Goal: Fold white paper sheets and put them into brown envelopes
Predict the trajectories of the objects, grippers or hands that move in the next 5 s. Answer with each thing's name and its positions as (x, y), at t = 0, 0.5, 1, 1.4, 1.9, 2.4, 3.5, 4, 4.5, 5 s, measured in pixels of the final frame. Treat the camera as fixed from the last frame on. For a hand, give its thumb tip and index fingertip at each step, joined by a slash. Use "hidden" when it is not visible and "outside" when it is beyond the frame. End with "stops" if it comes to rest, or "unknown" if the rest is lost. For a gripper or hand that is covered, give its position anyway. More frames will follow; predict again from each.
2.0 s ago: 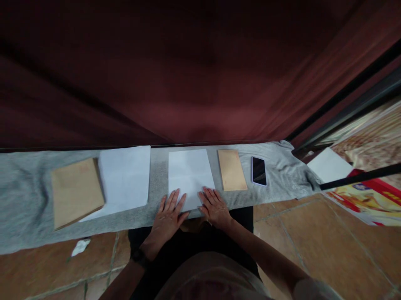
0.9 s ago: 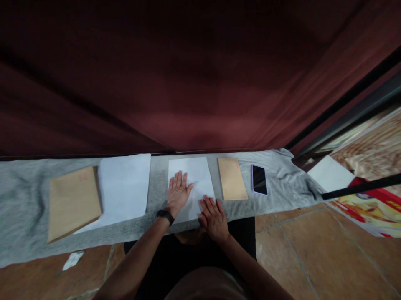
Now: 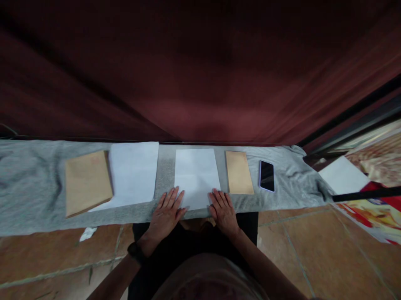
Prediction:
white paper sheet: (197, 178) (197, 178) (196, 179) (195, 186) (195, 188) (196, 183) (194, 180) (194, 177) (193, 174) (193, 173)
left hand: (185, 208)/(185, 193) (178, 211)/(189, 198) (178, 208)/(187, 200) (174, 218)/(184, 209) (167, 216)/(178, 209) (168, 212)/(185, 200) (175, 197)/(174, 198) (175, 184)/(173, 191) (176, 178)/(173, 182) (176, 172)/(173, 175)
right hand: (211, 207)/(209, 195) (213, 208)/(211, 195) (215, 208)/(212, 194) (225, 207)/(212, 198) (222, 211)/(212, 206) (222, 204)/(211, 194) (216, 189)/(215, 192) (215, 182)/(215, 184) (213, 176)/(216, 177) (212, 170)/(216, 170)

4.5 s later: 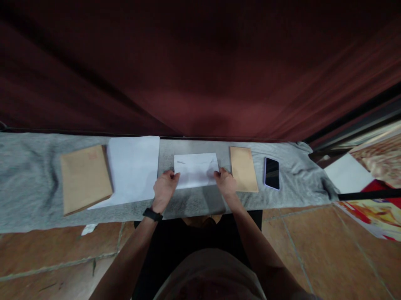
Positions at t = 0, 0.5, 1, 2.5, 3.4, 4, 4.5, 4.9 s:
left hand: (178, 174)/(175, 178) (178, 168)/(175, 171) (178, 166)/(174, 169) (180, 165)/(174, 164) (192, 172)/(195, 162) (190, 168)/(187, 157) (198, 170)/(195, 158) (191, 170)/(187, 159)
right hand: (217, 173)/(219, 174) (215, 166)/(219, 167) (215, 164)/(220, 164) (201, 173)/(205, 162) (191, 164)/(192, 157) (205, 166)/(207, 157) (209, 168)/(213, 158) (208, 168)/(213, 158)

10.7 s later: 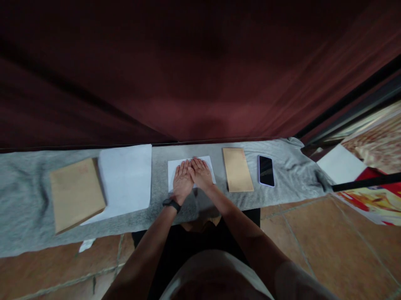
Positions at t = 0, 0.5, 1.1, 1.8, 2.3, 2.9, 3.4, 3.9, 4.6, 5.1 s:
white paper sheet: (190, 173) (191, 173) (191, 173) (191, 173) (190, 174) (190, 174) (189, 173) (198, 152) (190, 180) (189, 181)
left hand: (190, 174)/(190, 164) (185, 173)/(180, 163) (184, 175)/(179, 164) (189, 174)/(188, 164) (181, 176)/(175, 165) (176, 183)/(170, 175) (173, 181)/(170, 179) (167, 170)/(171, 169) (173, 186)/(167, 173) (173, 188)/(166, 176)
right hand: (190, 168)/(191, 160) (197, 168)/(200, 159) (203, 168)/(207, 159) (195, 171)/(195, 162) (201, 171)/(203, 161) (204, 172)/(207, 162) (205, 173)/(206, 164) (202, 166)/(194, 162) (200, 191)/(193, 196) (194, 181)/(193, 171)

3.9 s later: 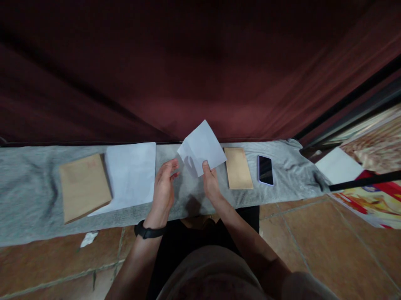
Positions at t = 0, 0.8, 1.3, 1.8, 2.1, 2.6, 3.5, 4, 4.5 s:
white paper sheet: (202, 149) (193, 177) stops
left hand: (173, 164)/(176, 164) (176, 182)/(171, 169) (176, 184)/(170, 173) (175, 183)/(170, 173) (190, 178)/(188, 167) (187, 176)/(185, 166) (183, 178)/(179, 167) (183, 178)/(178, 167) (196, 181)/(189, 169)
right hand: (205, 162)/(198, 158) (202, 187)/(195, 191) (196, 178)/(196, 169) (195, 175)/(195, 166) (196, 176)/(195, 166) (196, 176)/(196, 166) (196, 173)/(198, 163) (205, 173)/(209, 163) (205, 174)/(209, 164)

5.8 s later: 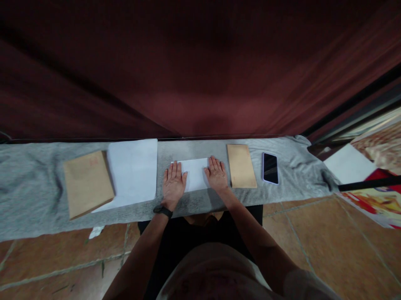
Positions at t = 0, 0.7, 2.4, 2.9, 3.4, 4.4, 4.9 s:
left hand: (185, 174)/(179, 164) (195, 185)/(193, 172) (184, 196)/(178, 183) (184, 186)/(176, 179) (187, 183)/(184, 179) (199, 185)/(196, 172) (198, 188)/(192, 174)
right hand: (206, 169)/(209, 159) (202, 175)/(202, 164) (209, 165)/(210, 168) (213, 178)/(214, 180) (208, 179)/(208, 179) (203, 184)/(199, 174) (203, 178)/(202, 168)

